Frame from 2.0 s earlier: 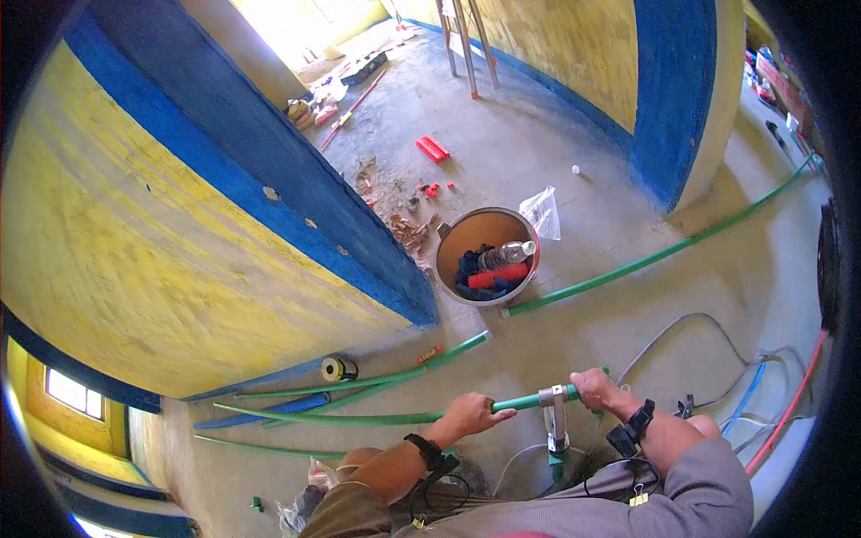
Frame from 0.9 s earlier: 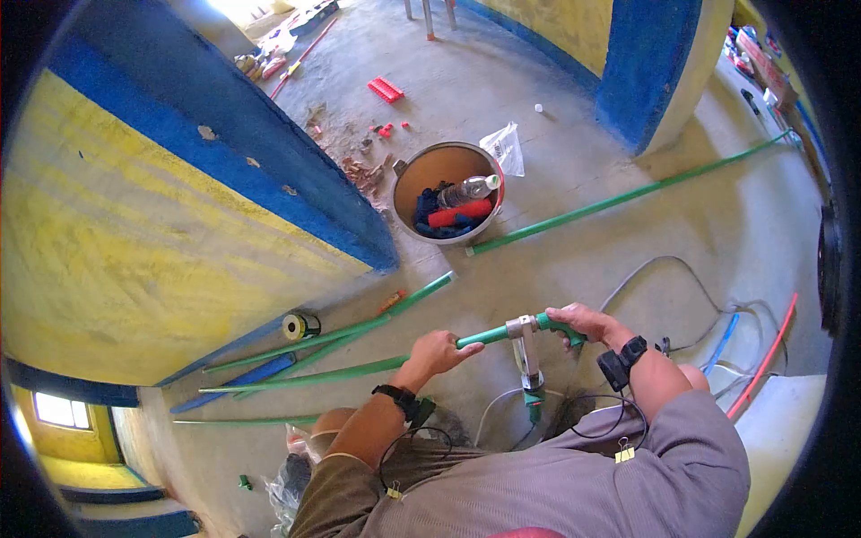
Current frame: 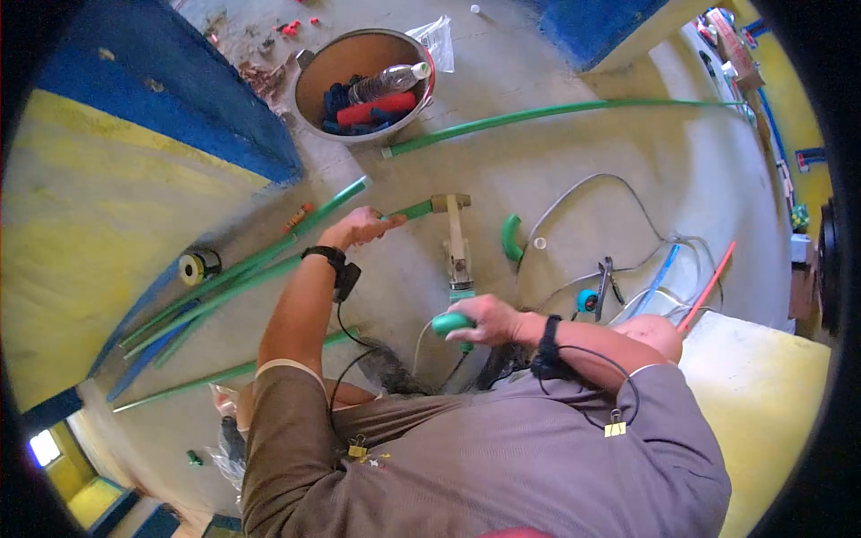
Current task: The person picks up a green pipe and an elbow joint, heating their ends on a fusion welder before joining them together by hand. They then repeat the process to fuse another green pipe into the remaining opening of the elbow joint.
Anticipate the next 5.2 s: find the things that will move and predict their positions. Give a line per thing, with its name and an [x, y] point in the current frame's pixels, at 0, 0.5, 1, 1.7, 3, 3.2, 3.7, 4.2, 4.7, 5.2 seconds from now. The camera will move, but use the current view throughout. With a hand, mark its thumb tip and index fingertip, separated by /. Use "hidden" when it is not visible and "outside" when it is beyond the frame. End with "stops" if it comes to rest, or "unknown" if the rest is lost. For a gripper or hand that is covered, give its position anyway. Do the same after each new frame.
long green pipe: [289, 265] [286, 267] [270, 274] [180, 274] [240, 351] [243, 353] [247, 359] [249, 360] [250, 360] [250, 337]
green curved elbow fitting: [453, 324] [439, 346] [439, 339] [427, 332] [479, 316] [474, 324] [446, 336] [432, 337] [434, 340] [491, 287]
left hand: [405, 219]/[376, 237] [398, 230]/[376, 234] [362, 241]/[348, 235] [269, 217]/[256, 201] [348, 356]/[332, 331] [351, 357]/[331, 331] [343, 367]/[325, 338] [345, 364]/[321, 343] [340, 362]/[316, 348] [299, 347]/[284, 315]
right hand: [451, 340]/[448, 317] [448, 354]/[436, 337] [443, 348]/[436, 331] [425, 344]/[429, 329] [459, 316]/[474, 332] [453, 330]/[472, 341] [421, 350]/[448, 353] [408, 348]/[438, 348] [410, 355]/[441, 352] [466, 318]/[474, 273]

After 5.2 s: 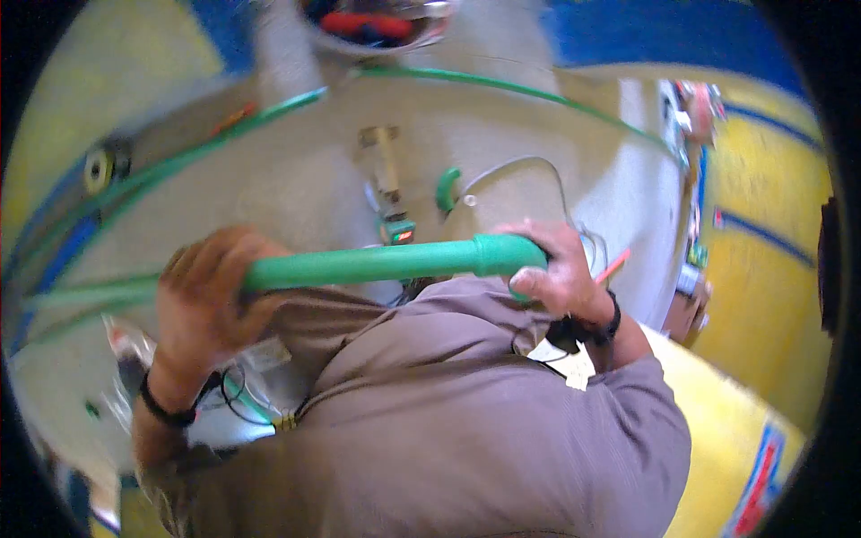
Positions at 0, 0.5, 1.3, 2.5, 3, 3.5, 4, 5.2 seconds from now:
long green pipe: [215, 278] [276, 277] [262, 300] [269, 298] [264, 294] [268, 298] [198, 324] [230, 322]
green curved elbow fitting: [519, 256] [560, 246] [543, 269] [578, 274] [569, 272] [568, 275] [571, 288] [517, 284]
left hand: [285, 291]/[269, 248] [265, 286]/[254, 258] [305, 317]/[278, 280] [309, 297]/[287, 276] [303, 292]/[274, 275] [302, 294]/[275, 277] [289, 303]/[273, 280] [295, 310]/[265, 285]
right hand: [501, 280]/[492, 235] [566, 192]/[514, 226] [542, 241]/[542, 251] [634, 257]/[597, 271] [636, 245]/[590, 265] [630, 236]/[588, 263] [622, 242]/[584, 266] [520, 235]/[461, 271]

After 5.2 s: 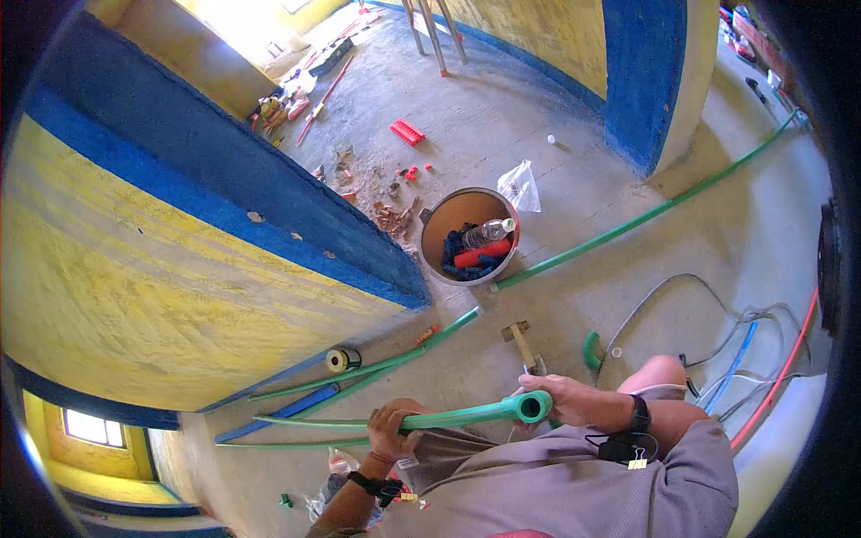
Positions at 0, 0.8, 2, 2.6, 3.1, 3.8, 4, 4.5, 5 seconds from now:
long green pipe: [383, 422] [391, 410] [387, 426] [395, 439] stops
green curved elbow fitting: [527, 406] [525, 397] [529, 419] [540, 436] stops
left hand: [426, 431]/[410, 416] [408, 408]/[399, 399] [442, 440]/[432, 421] [510, 384]/[510, 361] [526, 382]/[528, 370] [516, 385]/[522, 377] [515, 384]/[521, 376] [516, 372]/[520, 362] [501, 373]/[504, 357]
right hand: [525, 374]/[507, 405] [522, 370]/[510, 400] [518, 403]/[520, 414] [510, 363]/[505, 345] [508, 382]/[505, 363] [510, 378]/[516, 371] [509, 378]/[516, 372] [501, 380]/[502, 373] [513, 377]/[512, 373]

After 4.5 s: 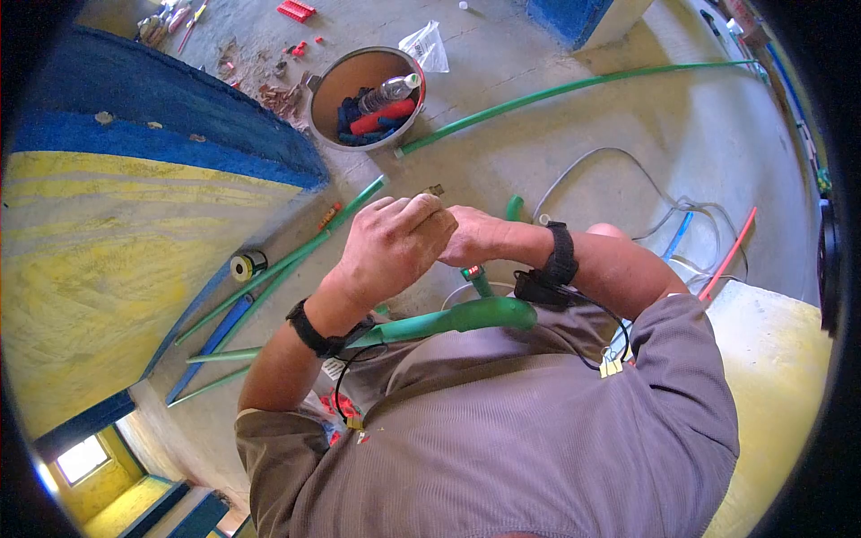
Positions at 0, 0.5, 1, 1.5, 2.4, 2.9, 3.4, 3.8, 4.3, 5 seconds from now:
green curved elbow fitting: [496, 312] [496, 312] [496, 312] [496, 312] [496, 312] [496, 312] [496, 312] [496, 312] [496, 312] [455, 322]
left hand: [444, 238]/[448, 223] [424, 241]/[426, 219] [452, 268]/[459, 251] [450, 276]/[470, 248] [453, 284]/[476, 249] [435, 287]/[456, 257] [443, 285]/[471, 245] [430, 291]/[449, 255] [378, 258]/[361, 228] [253, 352]/[266, 350]
right hand: [424, 252]/[423, 244] [438, 247]/[434, 243] [433, 270]/[421, 247] [432, 274]/[417, 248] [426, 278]/[417, 252] [420, 277]/[404, 254] [410, 286]/[406, 266] [421, 265]/[416, 248] [423, 257]/[411, 248] [475, 350]/[443, 316]

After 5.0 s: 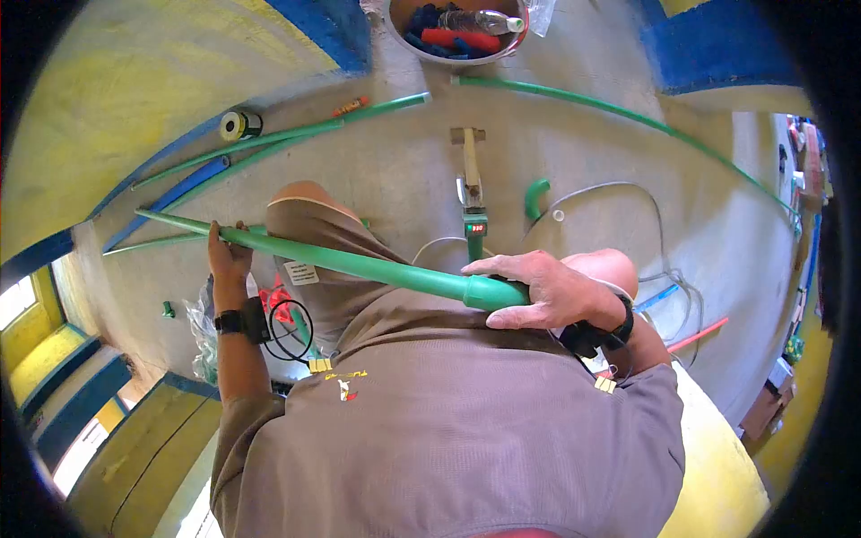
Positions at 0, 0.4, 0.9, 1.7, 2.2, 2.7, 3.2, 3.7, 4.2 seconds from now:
long green pipe: [276, 246] [245, 241] [223, 255] hidden hidden hidden hidden [767, 286] [658, 354]
green curved elbow fitting: [502, 295] [503, 301] [529, 281] [549, 240] [564, 227] [571, 213] [548, 195] [545, 193] [501, 205]
left hand: [212, 223]/[227, 225] [218, 216]/[227, 217] [189, 218]/[198, 227] unknown
right hand: [491, 326]/[468, 273] [479, 318]/[472, 279] [493, 292]/[480, 268] [506, 238]/[508, 227] [508, 220]/[521, 217] [526, 206]/[534, 209] [526, 170]/[527, 177] [524, 182]/[523, 186] [508, 216]/[512, 214]

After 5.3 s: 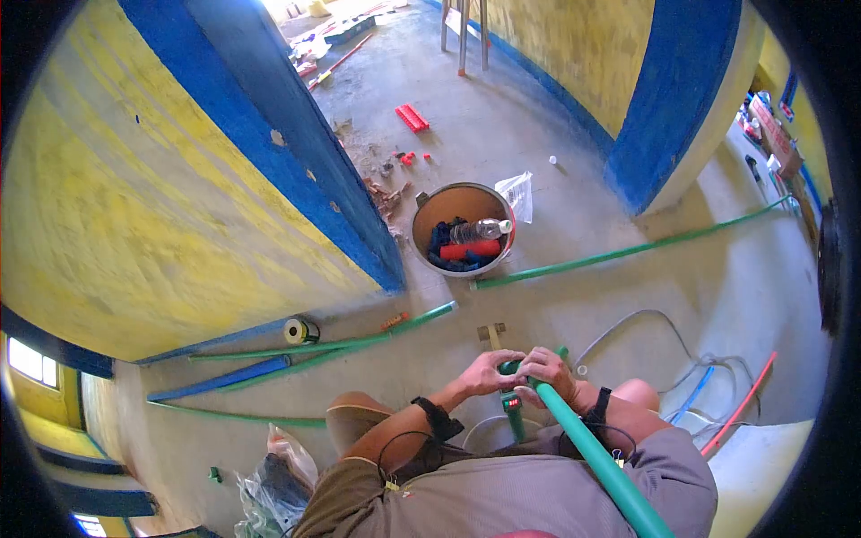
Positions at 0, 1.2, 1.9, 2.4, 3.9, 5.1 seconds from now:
long green pipe: [603, 464] [641, 403] [622, 386] [654, 424] [660, 412] [632, 466]
green curved elbow fitting: [517, 370] [529, 348] [529, 355] [537, 349] [524, 325] [542, 378]
long green pipe: [276, 420] [303, 420] [297, 410] [345, 391] [363, 375] [369, 414]
pipe fusion welder with green handle: [506, 381] [506, 381] [506, 381] [506, 381] [506, 381] [516, 422]
left hand: [520, 381]/[522, 357] [391, 423]/[389, 413] [415, 400]/[411, 391] [433, 377]/[422, 375] [448, 350]/[434, 349] [466, 405]/[457, 398]
right hand: [518, 387]/[522, 380] [528, 338]/[533, 349] [533, 341]/[535, 347] [535, 342]/[542, 349] [518, 317]/[516, 332] [534, 371]/[533, 385]

